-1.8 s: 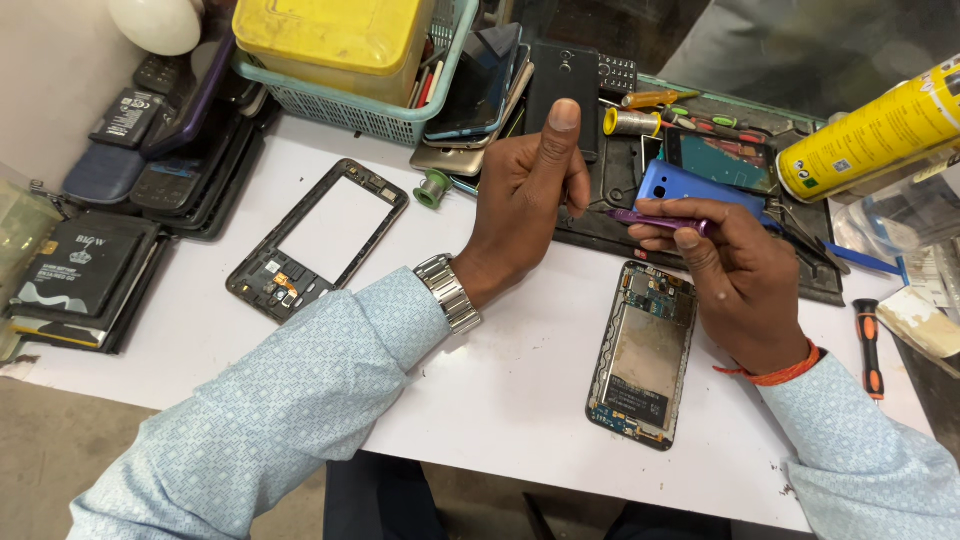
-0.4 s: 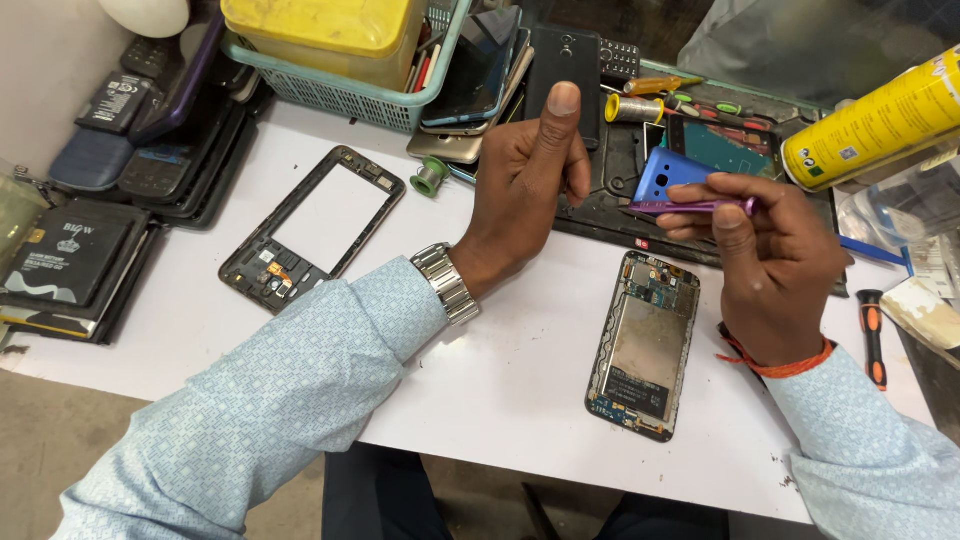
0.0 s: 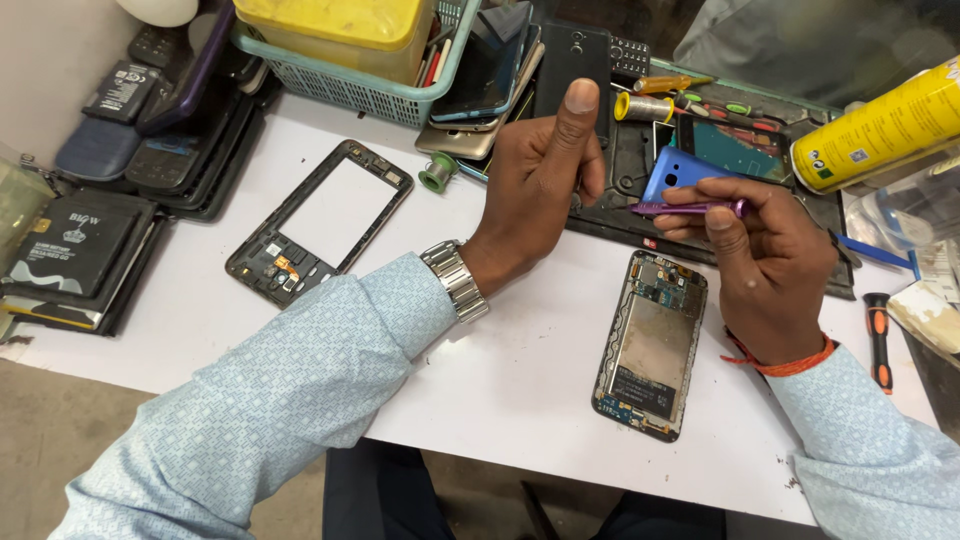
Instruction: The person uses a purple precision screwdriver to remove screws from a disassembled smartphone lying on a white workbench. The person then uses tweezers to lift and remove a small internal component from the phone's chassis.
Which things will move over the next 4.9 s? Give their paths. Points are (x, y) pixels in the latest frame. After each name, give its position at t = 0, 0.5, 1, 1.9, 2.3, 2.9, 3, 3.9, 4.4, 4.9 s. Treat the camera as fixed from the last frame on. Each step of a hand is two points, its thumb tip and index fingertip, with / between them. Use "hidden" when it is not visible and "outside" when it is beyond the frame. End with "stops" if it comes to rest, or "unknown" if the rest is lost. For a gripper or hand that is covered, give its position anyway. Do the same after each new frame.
purple precision screwdriver: (684, 208) (682, 209) (681, 209) (691, 224) (688, 242) (661, 236) (659, 236) (661, 239) (666, 244) (671, 248)
right hand: (713, 208)/(705, 185) (712, 212)/(702, 190) (710, 211)/(700, 190) (724, 222)/(715, 202) (726, 231)/(715, 215) (697, 237)/(686, 214) (693, 237)/(683, 214) (692, 238)/(684, 216) (703, 240)/(692, 218) (709, 241)/(694, 221)

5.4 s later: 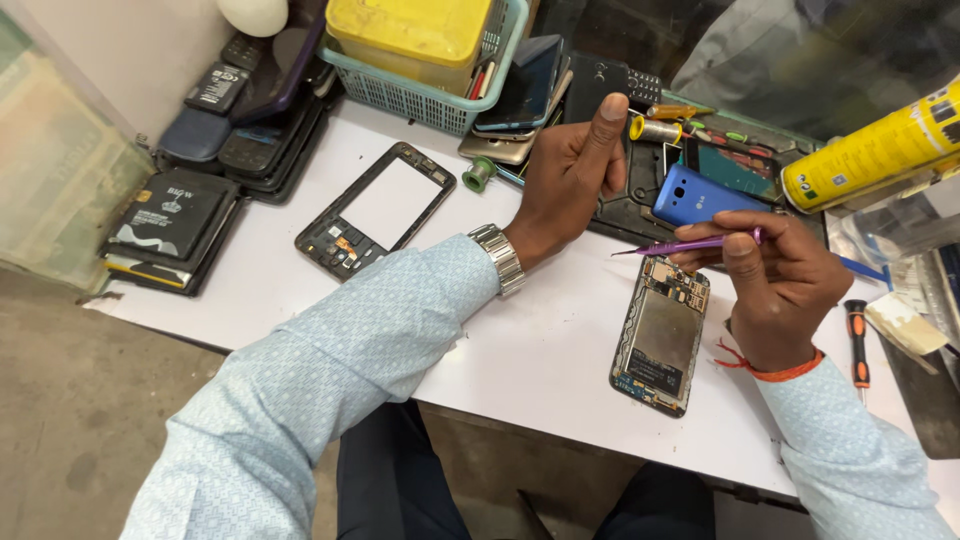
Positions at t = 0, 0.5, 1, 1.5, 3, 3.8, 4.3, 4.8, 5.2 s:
purple precision screwdriver: (691, 245) (726, 259) (755, 332) (732, 343) (719, 342) (719, 342) (708, 327) (707, 315) (699, 315)
left hand: (612, 111)/(608, 190) (622, 107)/(614, 185) (621, 112)/(610, 188) (619, 114)/(610, 188) (621, 115)/(612, 190) (688, 171)/(636, 224) (653, 347)/(675, 337) stops
right hand: (732, 232)/(719, 218) (782, 246)/(757, 239) (825, 325)/(790, 311) (795, 341)/(766, 321) (771, 339)/(749, 321) (768, 337)/(748, 319) (727, 311)/(726, 306) (701, 304)/(720, 301) (702, 312)/(712, 296)

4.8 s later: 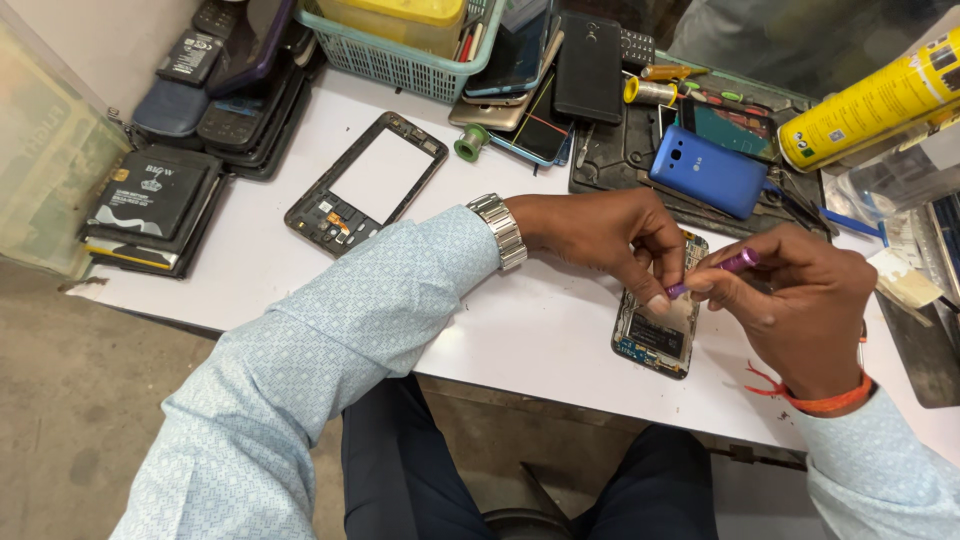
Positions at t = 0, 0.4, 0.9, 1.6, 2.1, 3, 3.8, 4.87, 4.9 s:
right hand: (699, 266)/(717, 262) (699, 273)/(710, 257) (701, 279)/(703, 263) (678, 267)/(701, 252) (675, 277)/(715, 278) (712, 288)/(700, 248) (700, 272)/(729, 253) (687, 277)/(692, 263) (686, 274)/(688, 263)

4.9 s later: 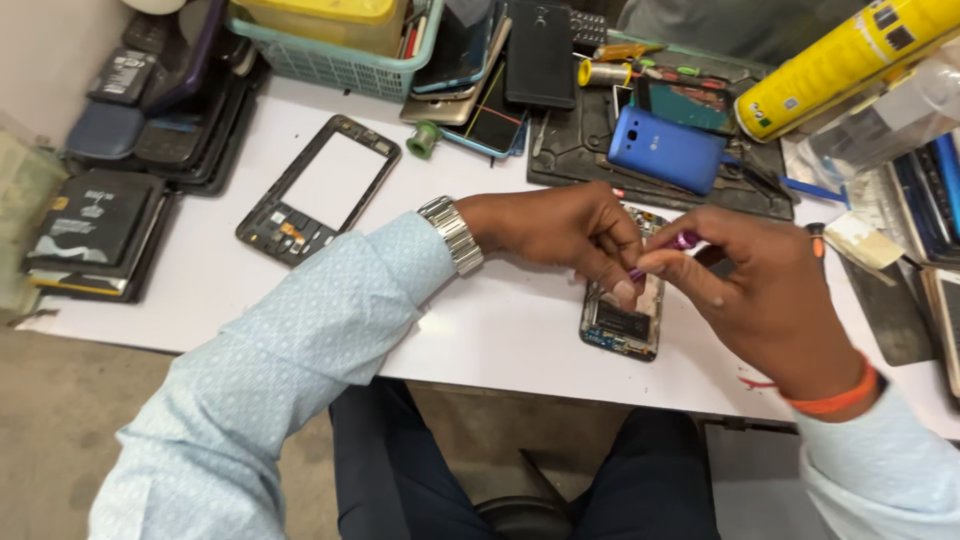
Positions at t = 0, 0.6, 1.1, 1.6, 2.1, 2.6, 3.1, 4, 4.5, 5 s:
purple precision screwdriver: (658, 258) (646, 264) (756, 166) (737, 169) (730, 149) (687, 156) (653, 172) (642, 181) (668, 173) (657, 176)
left hand: (625, 304)/(631, 300) (610, 300)/(627, 288) (639, 182)/(639, 176) (627, 181)/(600, 186) (608, 145)/(561, 184) (527, 79)/(552, 132) (531, 78)/(556, 131) (534, 82)/(558, 134) (531, 81)/(555, 133) (539, 88)/(557, 141)
right hand: (647, 255)/(649, 244) (637, 257)/(631, 250) (793, 129)/(774, 137) (758, 148)/(746, 149) (748, 136)/(750, 134) (694, 144)/(703, 145) (661, 169)/(662, 158) (651, 182)/(650, 168) (675, 167)/(677, 157) (662, 167)/(663, 161)

